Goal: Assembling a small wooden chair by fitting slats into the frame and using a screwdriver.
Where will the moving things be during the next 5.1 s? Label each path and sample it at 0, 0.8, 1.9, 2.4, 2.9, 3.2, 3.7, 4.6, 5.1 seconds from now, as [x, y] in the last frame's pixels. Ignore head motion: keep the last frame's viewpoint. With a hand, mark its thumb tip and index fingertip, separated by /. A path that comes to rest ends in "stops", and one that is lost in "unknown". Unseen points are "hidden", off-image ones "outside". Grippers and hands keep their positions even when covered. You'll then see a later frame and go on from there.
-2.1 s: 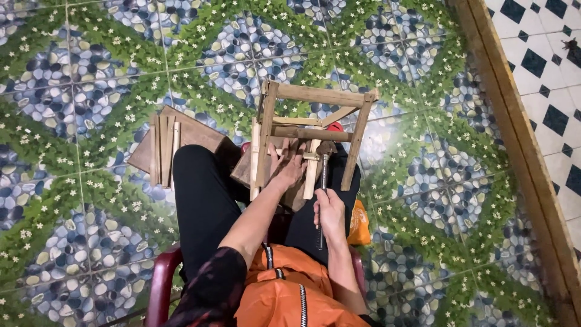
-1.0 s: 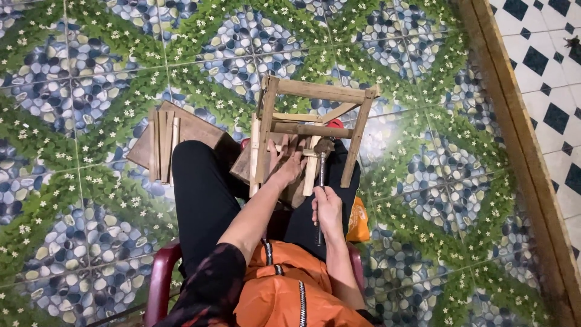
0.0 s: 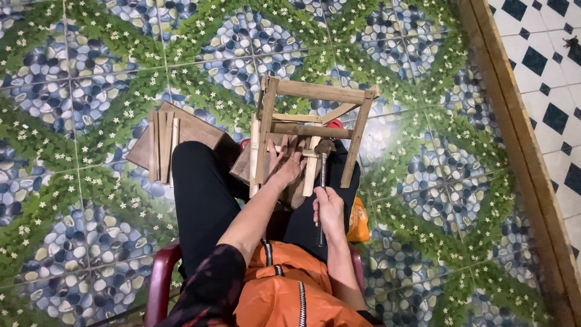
small wooden chair frame: [311, 131] [312, 130] [310, 130] [311, 130] [311, 129] [310, 129] [311, 130] [307, 133] [300, 137]
claw hammer with metal handle: [322, 182] [324, 181] [326, 182] [329, 181] [329, 182] [329, 179] [332, 180] [331, 183] [364, 199]
right hand: [319, 190]/[313, 193] [319, 190]/[315, 194] [319, 192]/[317, 196] [327, 189]/[328, 196] [326, 190]/[329, 196] [326, 189]/[328, 195] [330, 188]/[330, 193] [329, 194]/[330, 197] [357, 215]/[351, 210]

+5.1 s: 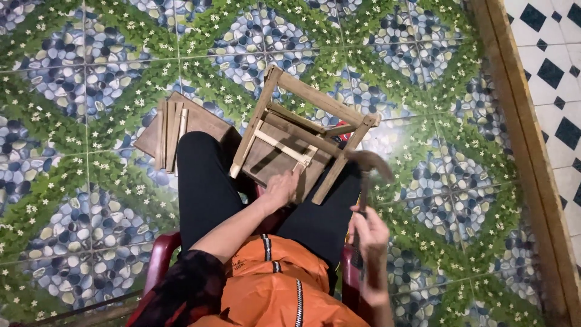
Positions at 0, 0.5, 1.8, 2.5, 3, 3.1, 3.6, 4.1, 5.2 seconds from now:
small wooden chair frame: [304, 135] [300, 141] [298, 142] [302, 144] [300, 148] stops
claw hammer with metal handle: [363, 200] [349, 210] [323, 192] [323, 194] [322, 194] [324, 194] [325, 195] [322, 196] [320, 195]
right hand: [356, 215]/[350, 210] [349, 216]/[344, 224] [322, 206]/[326, 212] [317, 209]/[318, 206] [319, 207]/[320, 208] [320, 208]/[321, 207] [319, 208]/[320, 200] [317, 209]/[318, 201] [319, 211]/[319, 206]

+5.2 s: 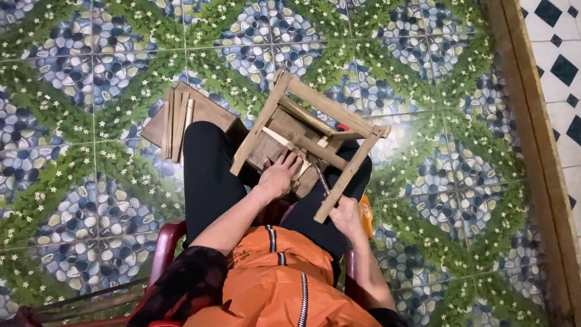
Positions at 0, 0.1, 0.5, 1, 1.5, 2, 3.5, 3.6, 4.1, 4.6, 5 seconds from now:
small wooden chair frame: [307, 144] [307, 141] [308, 142] [307, 142] [308, 145] [309, 143] [307, 137] [308, 131] [314, 129] stops
claw hammer with metal handle: [326, 189] [329, 189] [332, 189] [331, 190] [328, 189] [330, 190] [334, 184] [337, 180] [360, 186] [357, 184] [380, 184]
left hand: [298, 182]/[299, 160] [298, 183]/[299, 160] [298, 183]/[299, 160] [299, 183]/[300, 160] [299, 184]/[299, 162] [298, 184]/[298, 162] [290, 184]/[300, 168] [294, 183]/[302, 164] [302, 176]/[308, 158] [312, 166]/[307, 161] [302, 180]/[307, 159]
right hand: [325, 205]/[325, 200] [326, 205]/[327, 201] [324, 202]/[326, 197] [323, 202]/[324, 197] [323, 204]/[322, 201] [323, 204]/[324, 198] [324, 191]/[330, 197] [329, 189]/[333, 195] [351, 193]/[351, 189] [350, 189]/[355, 186] [363, 195]/[366, 197]

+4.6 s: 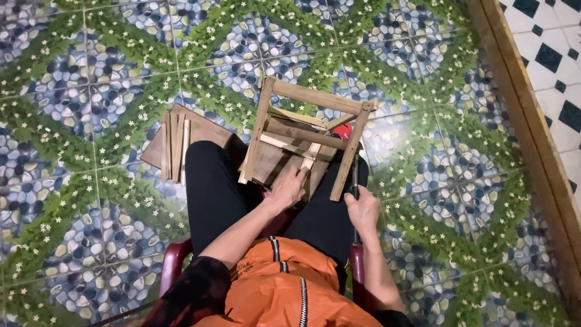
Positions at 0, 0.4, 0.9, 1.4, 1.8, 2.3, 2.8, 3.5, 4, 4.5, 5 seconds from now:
small wooden chair frame: [306, 136] [308, 137] [310, 135] [313, 133] [312, 132] [313, 132] [313, 131] [313, 125] [315, 127] stops
claw hammer with metal handle: [355, 188] [377, 186] [330, 192] [325, 187] [325, 186] [330, 187] [330, 184] [331, 182] [328, 184] [329, 185] [338, 180]
left hand: [309, 174]/[304, 170] [301, 188]/[305, 167] [297, 180]/[303, 160] [300, 179]/[303, 161] [300, 179]/[304, 157] [299, 178]/[303, 156] [300, 177]/[305, 156] [278, 188]/[286, 167] [260, 141]/[268, 130] [288, 151]/[282, 124] [288, 147]/[279, 123]
right hand: [349, 194]/[353, 190] [361, 198]/[364, 200] [321, 201]/[324, 197] [320, 197]/[322, 192] [320, 196]/[322, 192] [323, 195]/[326, 191] [325, 193]/[326, 190] [325, 191]/[328, 184] [323, 195]/[324, 189] [325, 196]/[327, 190] [332, 184]/[333, 179]

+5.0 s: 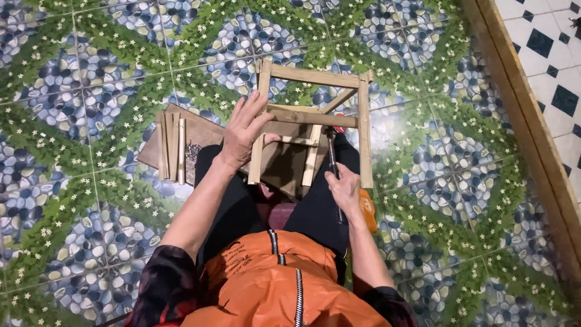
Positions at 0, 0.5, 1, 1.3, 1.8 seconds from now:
right hand: [329, 175]/[330, 170] [324, 178]/[325, 173] [323, 179]/[323, 174] [322, 178]/[322, 174] [323, 176]/[324, 180]

